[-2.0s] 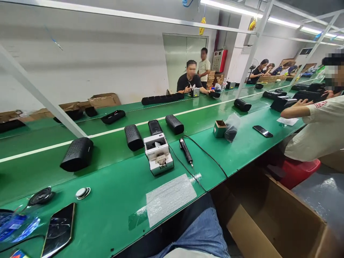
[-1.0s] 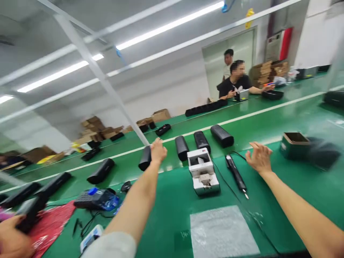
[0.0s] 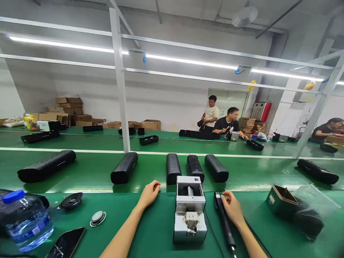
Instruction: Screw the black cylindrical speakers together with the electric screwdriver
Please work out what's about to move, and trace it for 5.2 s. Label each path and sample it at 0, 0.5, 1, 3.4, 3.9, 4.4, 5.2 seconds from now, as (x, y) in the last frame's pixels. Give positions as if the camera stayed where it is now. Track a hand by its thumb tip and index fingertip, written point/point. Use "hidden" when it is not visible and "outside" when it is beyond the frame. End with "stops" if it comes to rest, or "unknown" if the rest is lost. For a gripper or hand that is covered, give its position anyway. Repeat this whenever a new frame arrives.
black electric screwdriver: (224, 219) (224, 220) (224, 221) (237, 210) (245, 209) (290, 207) (199, 184)
black cylindrical speaker: (173, 168) (173, 168) (173, 168) hidden hidden hidden outside
left hand: (162, 184)/(160, 186) (170, 182)/(167, 182) (171, 186)/(168, 187) unknown
right hand: (221, 193)/(223, 196) (214, 204)/(221, 206) (214, 203)/(220, 206) (224, 187)/(222, 195) (238, 184)/(233, 189) (288, 185)/(275, 180) (198, 172)/(203, 171)

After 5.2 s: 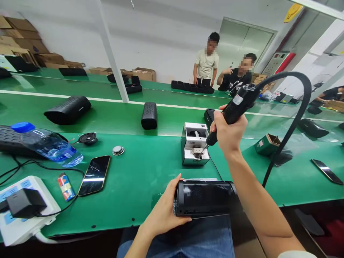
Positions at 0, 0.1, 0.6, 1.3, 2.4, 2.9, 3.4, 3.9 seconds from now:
black electric screwdriver: (232, 113) (231, 112) (229, 110) (236, 128) hidden (198, 137) (241, 111) (233, 110)
black cylindrical speaker: (207, 199) (207, 199) (206, 197) (207, 197) hidden (199, 199) (207, 198) (207, 198)
right hand: (215, 112)/(220, 111) (214, 111)/(220, 110) (211, 115)/(216, 112) (215, 126)/(224, 120) unknown

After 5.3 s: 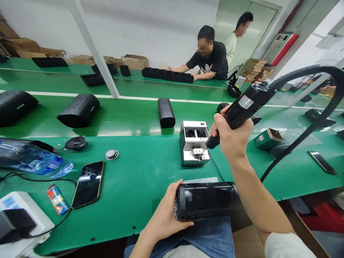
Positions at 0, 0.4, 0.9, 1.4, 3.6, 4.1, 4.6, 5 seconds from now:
black electric screwdriver: (240, 112) (242, 112) (243, 110) (241, 111) hidden (221, 163) (245, 118) (241, 117)

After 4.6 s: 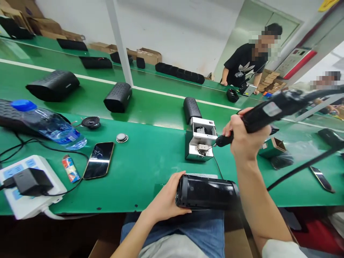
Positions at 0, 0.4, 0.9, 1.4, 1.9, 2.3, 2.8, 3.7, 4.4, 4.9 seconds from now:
black electric screwdriver: (259, 117) (255, 116) (257, 116) (301, 143) (282, 153) (265, 163) (271, 149) (256, 115) (290, 114) (281, 113)
right hand: (232, 116)/(241, 117) (230, 115)/(238, 115) (231, 119)/(238, 115) (268, 136)/(284, 132) (246, 151)/(257, 150) (239, 158)/(248, 159) (245, 147)/(255, 143) (231, 118)/(238, 116) (274, 103)/(283, 105) (244, 113)/(254, 115)

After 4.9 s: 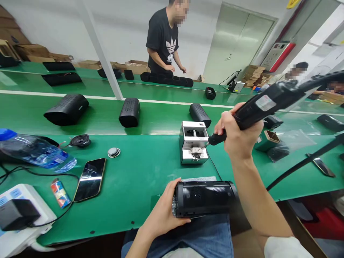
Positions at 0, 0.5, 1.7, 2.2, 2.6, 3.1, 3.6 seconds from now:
black electric screwdriver: (254, 110) (228, 115) (319, 141) (270, 157) (273, 156) (314, 131) (233, 112)
left hand: (186, 220)/(181, 180) (185, 220)/(181, 179) (182, 213)/(178, 179) unknown
right hand: (222, 113)/(231, 114) (208, 117)/(215, 119) (273, 139)/(287, 136) (245, 153)/(249, 157) (249, 152)/(252, 158) (262, 129)/(277, 119) (211, 116)/(219, 115)

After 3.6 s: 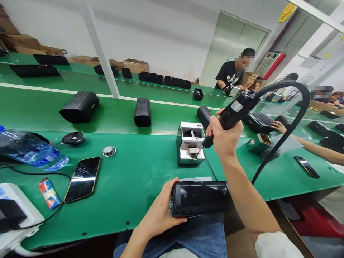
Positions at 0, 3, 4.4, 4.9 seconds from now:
black electric screwdriver: (231, 115) (251, 138) (267, 211) (248, 223)
left hand: (181, 220)/(178, 180) (186, 221)/(178, 176) (188, 219)/(179, 174) (188, 220)/(179, 174)
right hand: (211, 118)/(218, 117) (230, 128)/(244, 123) (257, 206)/(277, 190) (239, 224)/(256, 215)

